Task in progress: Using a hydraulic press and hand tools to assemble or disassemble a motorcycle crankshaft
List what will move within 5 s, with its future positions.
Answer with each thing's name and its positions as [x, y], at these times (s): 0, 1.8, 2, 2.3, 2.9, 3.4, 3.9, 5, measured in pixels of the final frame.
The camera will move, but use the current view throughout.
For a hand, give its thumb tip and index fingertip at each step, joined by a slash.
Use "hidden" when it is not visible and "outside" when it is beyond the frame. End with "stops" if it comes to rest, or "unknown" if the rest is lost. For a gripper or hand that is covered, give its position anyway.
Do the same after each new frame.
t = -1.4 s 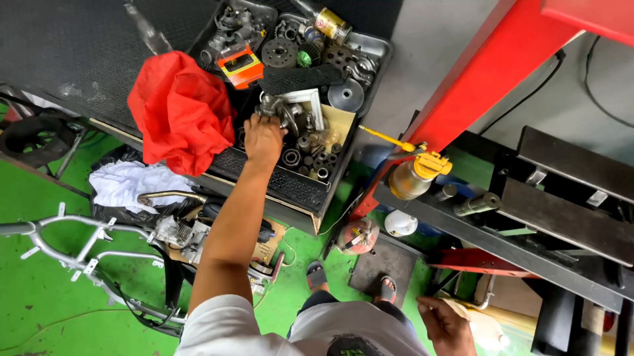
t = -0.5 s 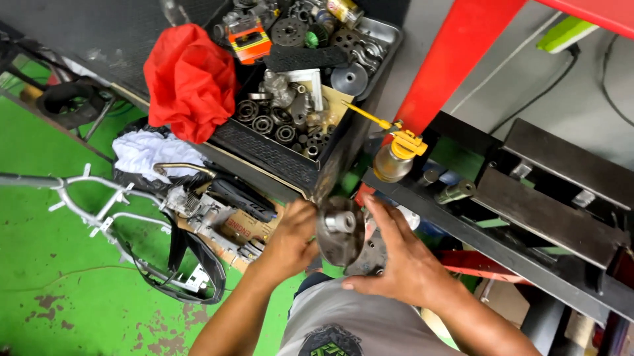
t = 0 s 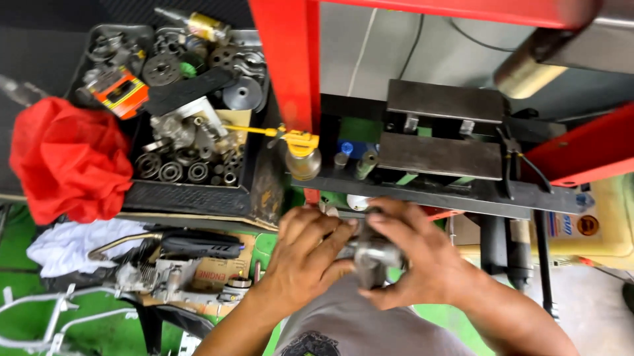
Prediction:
steel crankshaft half with pin: [374, 254] [447, 128] stops
red fabric bag: [69, 161] [69, 161] [69, 161] [69, 161] [57, 143] [72, 147] outside [73, 157]
right hand: [363, 288]/[377, 218] [345, 249]/[331, 224] [249, 257]/[236, 244] [118, 223]/[106, 213] [35, 83]/[47, 54] [41, 163]/[48, 170] outside [166, 175]/[167, 166]

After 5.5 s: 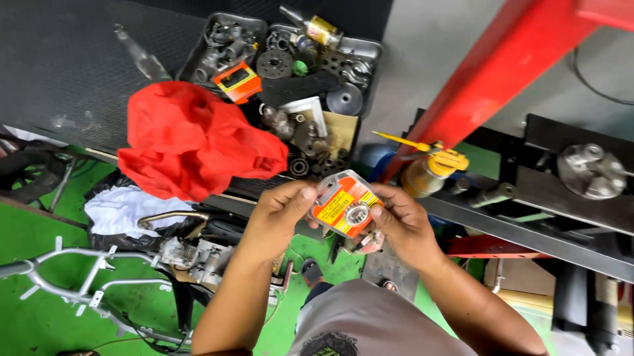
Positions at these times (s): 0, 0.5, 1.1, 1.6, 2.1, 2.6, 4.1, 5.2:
orange bearing blister pack: [345, 205] [461, 246] [505, 275] [398, 241] [308, 186] hidden [317, 149] [317, 162]
silver needle roller bearing: [357, 214] hidden hidden hidden hidden hidden hidden [321, 163]
left hand: [312, 192]/[326, 191] [482, 282]/[477, 267] [555, 315]/[552, 305] [424, 262]/[417, 262] [318, 199]/[319, 200] [327, 145]/[325, 147] [303, 150]/[310, 152] [299, 152]/[302, 160]
right hand: [378, 209]/[371, 187] [498, 276]/[484, 217] [552, 308]/[527, 243] [428, 253]/[411, 231] [318, 184]/[309, 182] [331, 136]/[332, 145] [326, 150]/[318, 153] [324, 166]/[319, 145]

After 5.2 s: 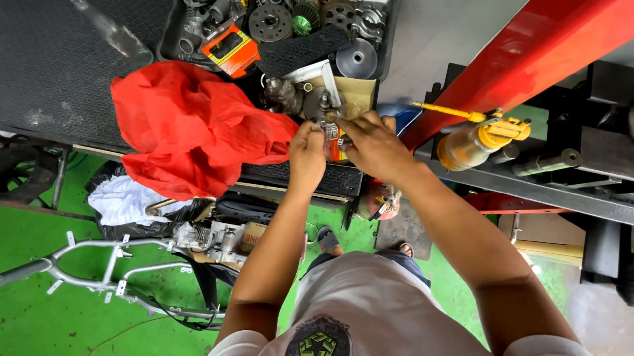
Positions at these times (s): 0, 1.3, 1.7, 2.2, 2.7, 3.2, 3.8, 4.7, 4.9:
orange bearing blister pack: [335, 140] [350, 145] [342, 147] [343, 138] [348, 133] [353, 127] stops
silver needle roller bearing: [344, 143] [346, 146] [346, 146] [386, 117] [392, 161] [394, 211] outside [628, 156] [628, 156]
left hand: [318, 133]/[322, 142] [317, 138]/[319, 149] [319, 139]/[321, 148] [308, 132]/[312, 140] [382, 121]/[370, 113] [287, 139]/[284, 131] [317, 178]/[317, 176] [213, 208]/[198, 207] [184, 195]/[125, 200]
right hand: [347, 147]/[339, 122] [367, 124]/[356, 126] [351, 142]/[351, 138] [385, 115]/[382, 116] [406, 144]/[389, 148] [389, 220]/[383, 207] outside outside outside

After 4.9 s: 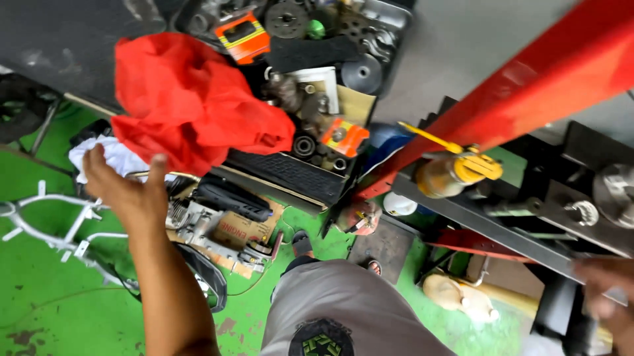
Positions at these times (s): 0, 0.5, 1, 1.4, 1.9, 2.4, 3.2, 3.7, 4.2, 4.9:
red fabric bag: [193, 101] [195, 102] [174, 92] [152, 80] [131, 76] [125, 59] [172, 67] [196, 87] [211, 92] [211, 92]
steel connecting rod: hidden hidden hidden hidden hidden hidden [176, 49] [363, 201] outside outside
left hand: [161, 159]/[100, 149] [168, 139]/[131, 131] [87, 109]/[92, 105] [75, 79]/[63, 36] [65, 86]/[34, 41] [71, 85]/[48, 44] [72, 17]/outside [150, 83]/[122, 79] [378, 227]/[375, 188] [626, 233]/outside
right hand: [597, 295]/[577, 270] [370, 285]/[354, 259] [329, 260]/[316, 238] [199, 135]/[178, 125] [142, 96]/[134, 95] [136, 65]/[132, 65] [198, 47]/[200, 60] [353, 201]/[351, 194] outside [571, 201]/[573, 195]

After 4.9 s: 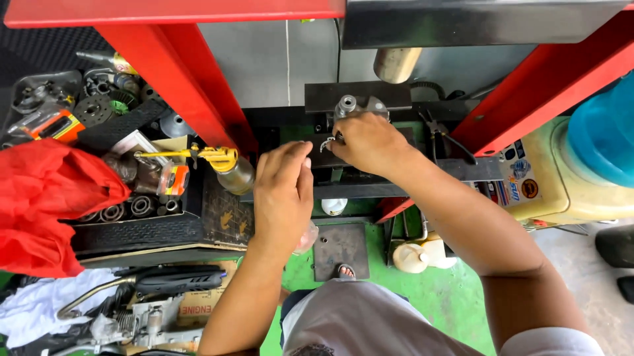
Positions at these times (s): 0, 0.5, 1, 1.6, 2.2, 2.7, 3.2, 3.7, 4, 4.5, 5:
silver needle roller bearing: [328, 144] [363, 124] [327, 113] [334, 103] [346, 105] [347, 107] [345, 109] [349, 105] hidden hidden hidden
steel connecting rod: [370, 127] [383, 119] [390, 101] [392, 106] [392, 105] [365, 89] [336, 72] [338, 78] [339, 78] [338, 78] [331, 85]
left hand: [305, 156]/[309, 143] [357, 133]/[360, 122] [322, 118]/[323, 115] [334, 103]/[324, 101] [336, 113]/[339, 107] [334, 111]/[343, 107] [340, 111]/[339, 83] [347, 92]/[345, 93] [343, 93]/[342, 103] [347, 90]/[341, 110] [338, 99]/[328, 90]
right hand: [332, 145]/[338, 138] [368, 127]/[371, 119] [380, 105]/[377, 105] [362, 94]/[356, 97] [365, 97]/[353, 98] [377, 110]/[356, 96] [323, 64]/[314, 51] [322, 44]/[309, 44] [328, 58]/[329, 36] [348, 113]/[342, 88] [347, 112]/[341, 89]

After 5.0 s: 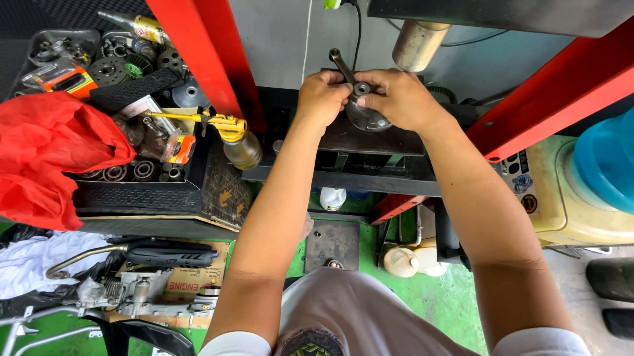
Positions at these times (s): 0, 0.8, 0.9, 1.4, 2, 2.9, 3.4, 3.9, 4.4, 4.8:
steel connecting rod: [347, 72] [347, 71] [346, 73] [334, 97] [335, 102] [335, 102] [340, 102] [341, 101] [342, 104] [348, 111]
oil can with yellow pump top: [239, 142] [239, 142] [239, 142] [239, 142] [239, 142] [357, 222] [390, 187] [387, 178] [378, 178] [370, 177]
left hand: [352, 87]/[343, 78] [328, 88]/[328, 74] [326, 99]/[325, 85] [266, 219]/[267, 202] [234, 228]/[239, 221] [246, 212]/[259, 203] [327, 120]/[322, 101] [327, 117]/[324, 104] [330, 126]/[326, 110] [346, 142]/[335, 126]
right hand: [360, 100]/[356, 77] [362, 95]/[370, 76] [348, 100]/[361, 80] [355, 103]/[345, 88] [267, 160]/[266, 112] [352, 222]/[359, 166] [374, 173]/[401, 124] [368, 161]/[380, 117] [362, 163]/[377, 116] [353, 161]/[369, 114]

